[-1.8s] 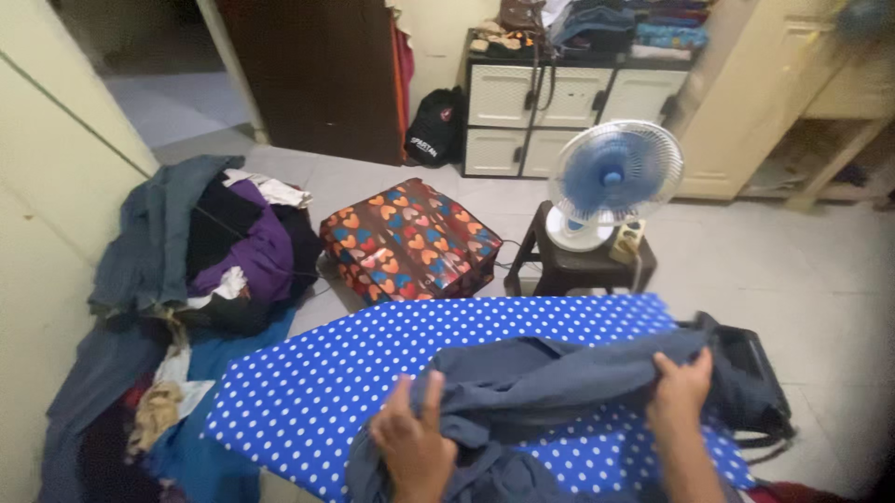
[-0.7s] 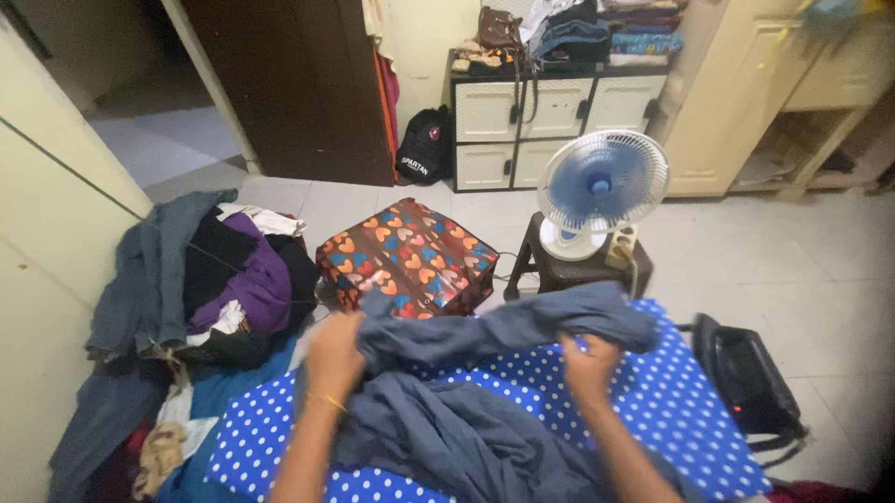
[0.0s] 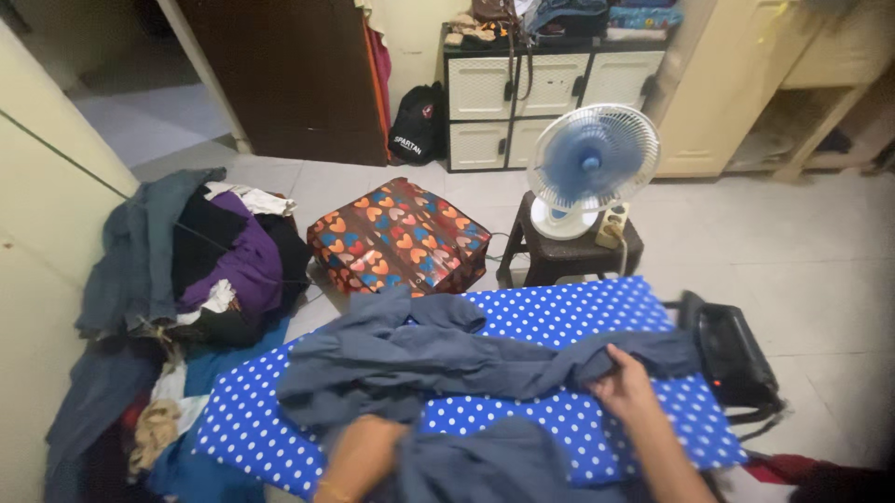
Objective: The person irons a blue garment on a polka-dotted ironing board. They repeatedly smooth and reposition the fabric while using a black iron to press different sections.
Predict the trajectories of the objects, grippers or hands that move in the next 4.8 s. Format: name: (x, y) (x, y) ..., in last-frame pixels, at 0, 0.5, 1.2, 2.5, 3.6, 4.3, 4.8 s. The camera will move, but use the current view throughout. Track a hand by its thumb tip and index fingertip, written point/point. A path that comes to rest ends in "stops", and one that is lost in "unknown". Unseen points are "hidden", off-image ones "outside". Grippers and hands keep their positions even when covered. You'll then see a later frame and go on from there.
blue-gray long-sleeved garment: (420, 374) (368, 371) (359, 370) (376, 368) (404, 366) stops
black iron: (730, 356) (730, 356) (730, 356) (730, 356) (721, 350) (582, 368) (633, 365)
left hand: (403, 448)/(404, 440) (359, 416)/(369, 401) (406, 378)/(416, 352) (428, 348)/(431, 327) (563, 388)/(549, 342) (529, 362)/(508, 325) (553, 375)/(540, 338)
right hand: (614, 345)/(596, 344) (651, 369)/(651, 374) (635, 362)/(642, 354) (632, 322)/(634, 317) (723, 341)/(741, 302) (581, 352)/(568, 328) (642, 350)/(632, 321)

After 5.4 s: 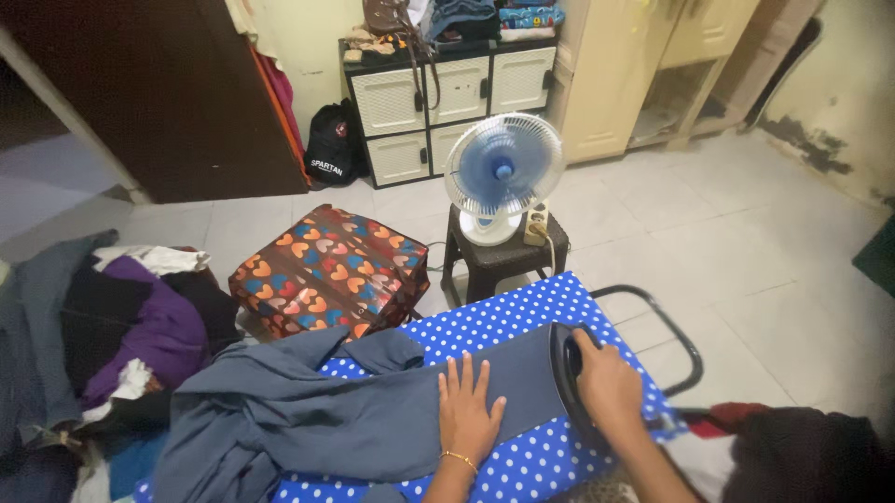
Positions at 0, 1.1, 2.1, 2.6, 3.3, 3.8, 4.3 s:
blue-gray long-sleeved garment: (343, 416) (314, 432) (305, 426) (310, 448) (307, 465) (305, 467) (298, 471)
black iron: (580, 384) (556, 382) (460, 420) (412, 416) (404, 447) (389, 498) (383, 437)
left hand: (503, 399)/(484, 361) (422, 435)/(403, 395) (306, 442)/(311, 428) (311, 475)/(307, 465) outside/(287, 486) outside outside
right hand: (591, 363)/(580, 332) (543, 362)/(558, 350) (441, 414)/(450, 387) (386, 412)/(399, 387) (382, 450)/(390, 419) outside/(378, 478) (355, 436)/(369, 407)

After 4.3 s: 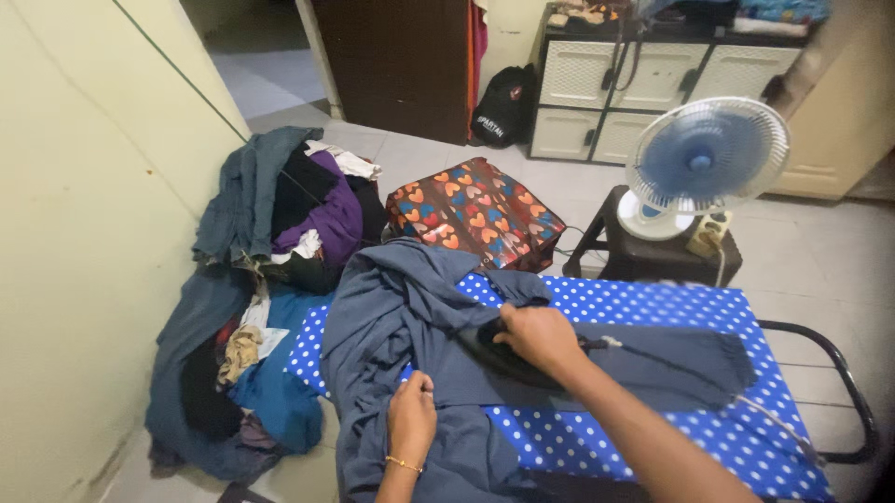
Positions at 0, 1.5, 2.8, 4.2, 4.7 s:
blue-gray long-sleeved garment: (434, 349) (433, 352) (453, 336) (470, 344) (468, 343)
black iron: (517, 352) (506, 390) (605, 378) (668, 421) (732, 403)
left hand: (429, 390)/(426, 387) (417, 402)/(421, 393) (524, 349)/(511, 321) (549, 371)/(556, 342) (556, 381)/(551, 348)
right hand: (495, 340)/(514, 322) (488, 388)/(503, 367) (583, 360)/(603, 352) (649, 412)/(667, 397) (709, 370)/(734, 369)

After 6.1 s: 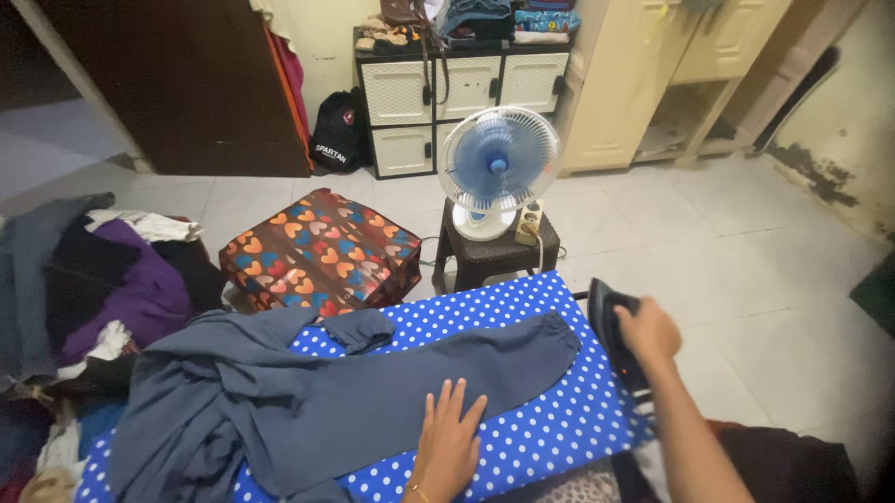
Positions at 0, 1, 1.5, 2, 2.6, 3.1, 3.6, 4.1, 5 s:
blue-gray long-sleeved garment: (308, 405) (313, 461) (332, 399) (307, 396) (288, 392) (305, 384) (302, 383) (302, 392) (296, 399)
black iron: (622, 333) (634, 337) (634, 337) (634, 337) (613, 329) (598, 320) (496, 368) (522, 351) (388, 362)
left hand: (474, 441)/(482, 397) (294, 484)/(303, 476) (329, 338)/(329, 346) (370, 393)/(350, 365) (361, 397)/(354, 356) (391, 381)/(381, 347) (384, 379)/(375, 346) (379, 380)/(372, 347) (347, 403)/(346, 404)
right hand: (620, 307)/(643, 308) (614, 366)/(607, 368) (576, 338)/(588, 331) (527, 348)/(531, 332) (607, 313)/(630, 289) (581, 299)/(605, 295) (469, 370)/(500, 354) (495, 347)/(525, 337) (346, 358)/(383, 339)

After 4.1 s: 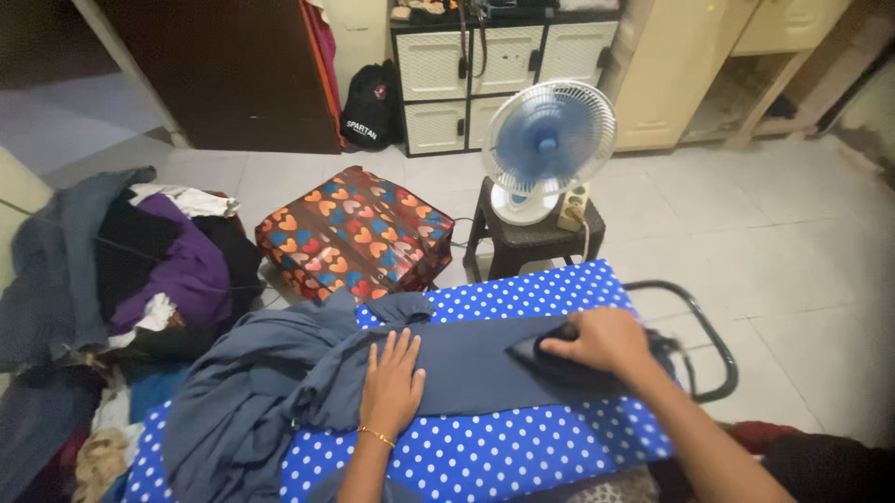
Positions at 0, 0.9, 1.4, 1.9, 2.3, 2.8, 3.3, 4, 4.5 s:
blue-gray long-sleeved garment: (343, 380) (334, 384) (335, 382) (336, 394) (337, 394) (330, 401) (344, 389) (334, 377) (335, 375)
black iron: (576, 354) (434, 358) (430, 356) (426, 358) (430, 366) (454, 409) (559, 371) (471, 394) (462, 392)
left hand: (420, 372)/(413, 338) (384, 391)/(382, 391) (374, 382)/(375, 367) (363, 428)/(335, 427) (359, 379)/(338, 350) (360, 385)/(350, 350) (363, 335)/(359, 330) (365, 403)/(366, 407) (379, 375)/(375, 368)
right hand: (545, 347)/(577, 337) (389, 350)/(426, 331) (390, 351)/(426, 331) (384, 348)/(418, 332) (393, 358)/(424, 336) (428, 418)/(456, 382) (531, 362)/(558, 344) (449, 403)/(479, 371) (437, 394)/(471, 368)

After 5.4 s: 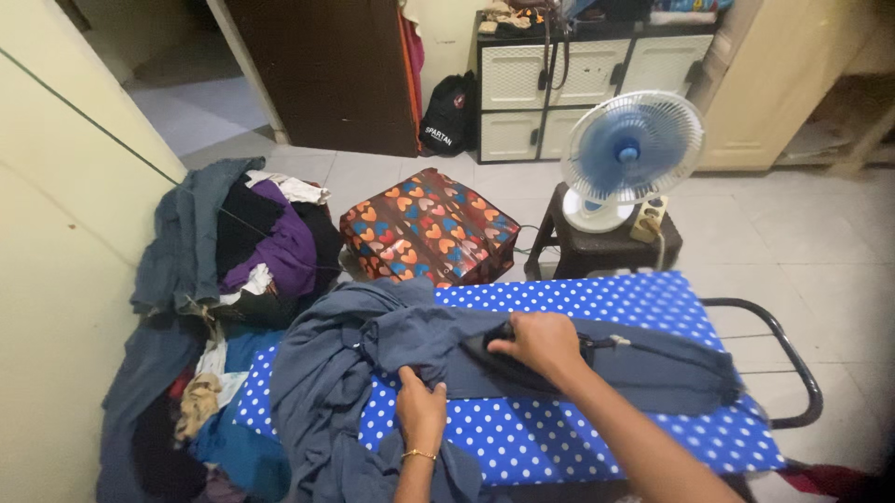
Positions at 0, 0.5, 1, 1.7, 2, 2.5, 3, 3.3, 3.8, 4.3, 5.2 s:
blue-gray long-sleeved garment: (408, 349) (416, 346) (416, 339) (417, 343) (420, 337) (442, 332) (439, 336) (428, 338) (417, 345) (410, 355) (475, 289)
black iron: (520, 358) (541, 349) (519, 331) (601, 337) (699, 366) (767, 341) (782, 359) (773, 344) (760, 349) stops
left hand: (441, 384)/(414, 371) (440, 385)/(422, 381) (447, 334)/(426, 298) (442, 336)/(441, 306) (455, 329)/(454, 300) (632, 412)/(622, 362) (622, 413)/(614, 372) (608, 406)/(607, 379) (428, 336)/(424, 315) (397, 366)/(365, 347) (413, 266)/(413, 227)
right hand: (490, 349)/(521, 334) (504, 340)/(532, 325) (481, 327)/(509, 314) (564, 317)/(593, 316) (668, 331)/(705, 340) (761, 296)/(791, 309) (767, 323)/(796, 330) (746, 320)/(778, 311) (482, 340)/(484, 320) (439, 339)/(421, 321) (748, 322)/(743, 312)

